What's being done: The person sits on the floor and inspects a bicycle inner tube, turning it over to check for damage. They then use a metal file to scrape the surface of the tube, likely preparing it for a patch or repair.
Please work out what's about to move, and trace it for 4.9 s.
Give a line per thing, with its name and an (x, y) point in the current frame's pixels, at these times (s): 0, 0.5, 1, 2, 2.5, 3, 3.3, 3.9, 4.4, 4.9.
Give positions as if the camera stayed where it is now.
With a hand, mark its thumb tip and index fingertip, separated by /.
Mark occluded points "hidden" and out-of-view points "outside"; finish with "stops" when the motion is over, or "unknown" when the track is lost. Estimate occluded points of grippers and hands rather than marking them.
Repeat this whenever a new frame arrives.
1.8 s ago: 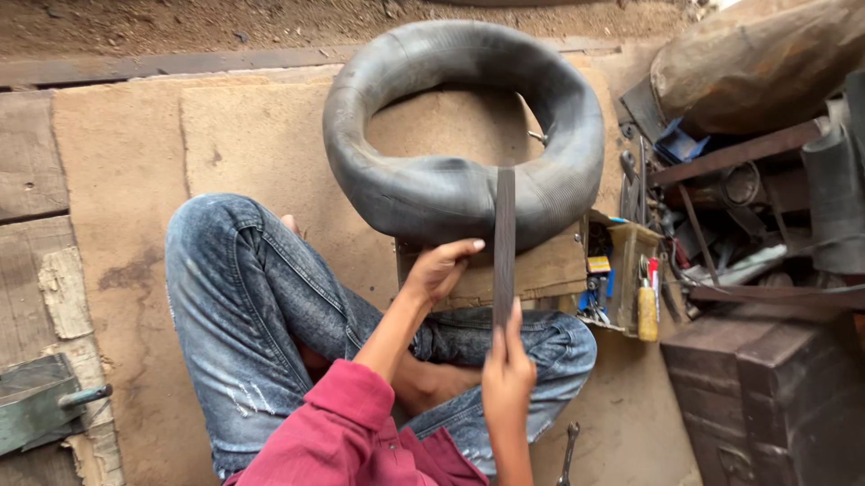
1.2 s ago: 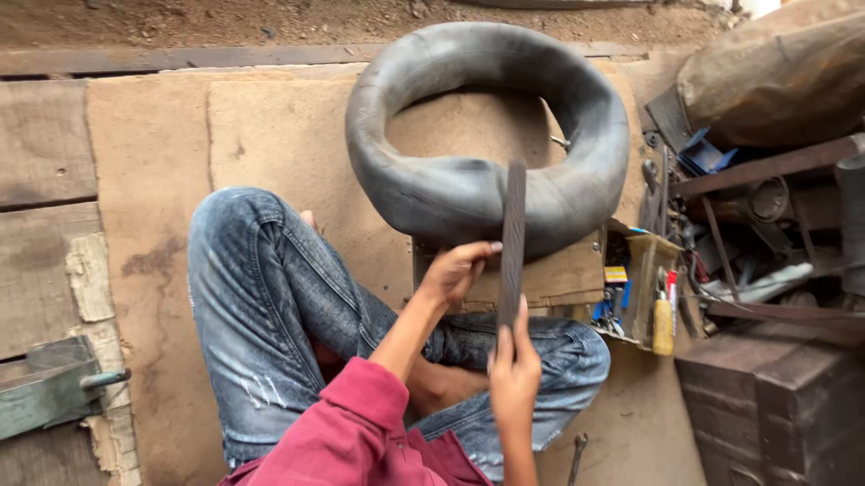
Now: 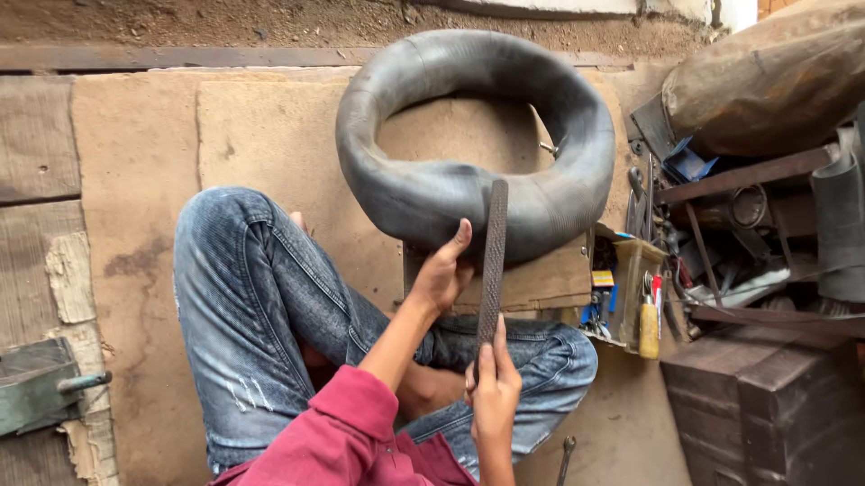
long metal file: (492, 267) (503, 219) (513, 181) (508, 210) (507, 287) (509, 178) (491, 275) (491, 251) (517, 158) (499, 261)
left hand: (463, 221)/(483, 218) (462, 220)/(480, 211) (466, 225)/(484, 216) (474, 223)/(487, 219) (475, 228)/(489, 218) (475, 223)/(485, 212) (474, 225)/(483, 213) (477, 224)/(487, 217) (486, 230)/(496, 233) (482, 230)/(487, 220)
right hand: (483, 337)/(498, 307) (497, 298)/(513, 267) (509, 257)/(518, 229) (500, 296)/(512, 269) (495, 360)/(511, 329) (503, 259)/(512, 230) (480, 345)/(492, 314) (477, 324)/(499, 294) (499, 245)/(515, 218) (491, 339)/(503, 314)

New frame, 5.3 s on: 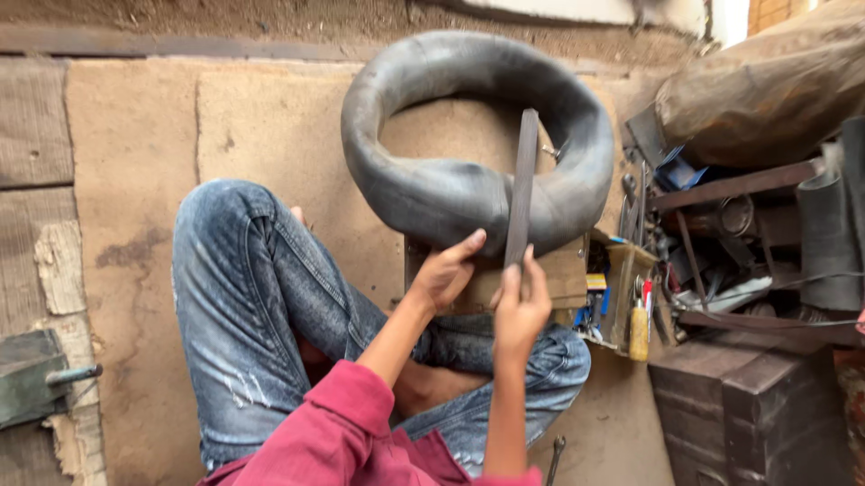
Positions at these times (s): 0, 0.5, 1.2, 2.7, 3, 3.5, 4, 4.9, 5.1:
long metal file: (522, 193) (515, 173) (510, 164) (514, 202) (509, 230) (486, 313) (525, 188) (491, 271) (513, 185)
left hand: (477, 237)/(482, 220) (479, 235)/(488, 221) (480, 251)/(488, 242) (477, 249)/(485, 246) (483, 252)/(492, 250) (474, 250)/(480, 241) (473, 251)/(481, 249) (472, 239)/(480, 241) (476, 250)/(486, 253)
right hand: (508, 270)/(522, 249) (505, 258)/(515, 242) (510, 246)/(516, 227) (487, 282)/(498, 265) (495, 310)/(504, 293) (472, 379)/(484, 357) (509, 269)/(518, 249) (482, 336)/(493, 317) (499, 261)/(507, 245)

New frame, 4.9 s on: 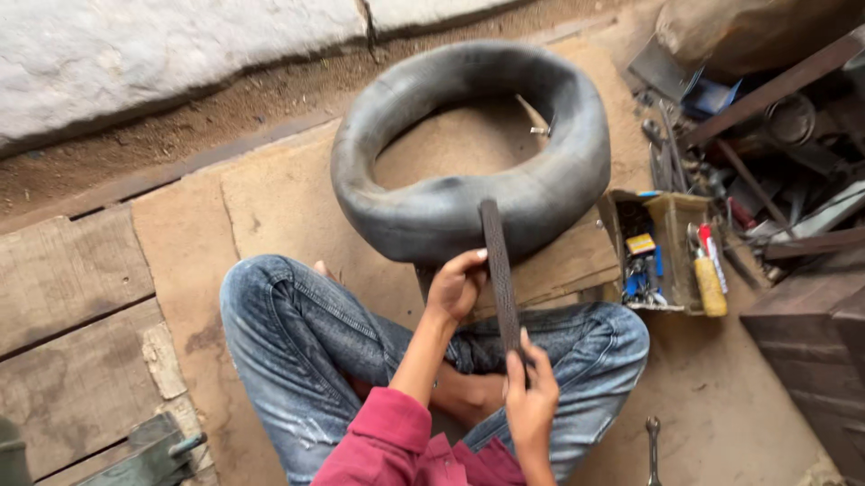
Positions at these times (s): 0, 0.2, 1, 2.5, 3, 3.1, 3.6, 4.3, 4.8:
long metal file: (501, 281) (496, 194) (520, 161) (501, 286) (514, 204) (508, 262) (512, 189) (492, 241) (502, 191)
gray rubber inner tube: (468, 219) (473, 228) (470, 227) (461, 222) (473, 234) (468, 229) (471, 235) (460, 221) (466, 236)
left hand: (479, 255)/(488, 255) (484, 265)/(495, 265) (485, 262)/(490, 257) (485, 256)/(487, 252) (491, 270)/(492, 251) (482, 264)/(489, 255) (490, 270)/(493, 258) (480, 265)/(488, 263) (475, 264)/(491, 260)
right hand: (509, 347)/(516, 325) (504, 270)/(510, 252) (525, 240)/(526, 222) (512, 351)/(520, 328) (520, 279)/(524, 261) (518, 329)/(522, 311) (517, 269)/(523, 250) (505, 317)/(510, 297) (504, 268)/(512, 249)

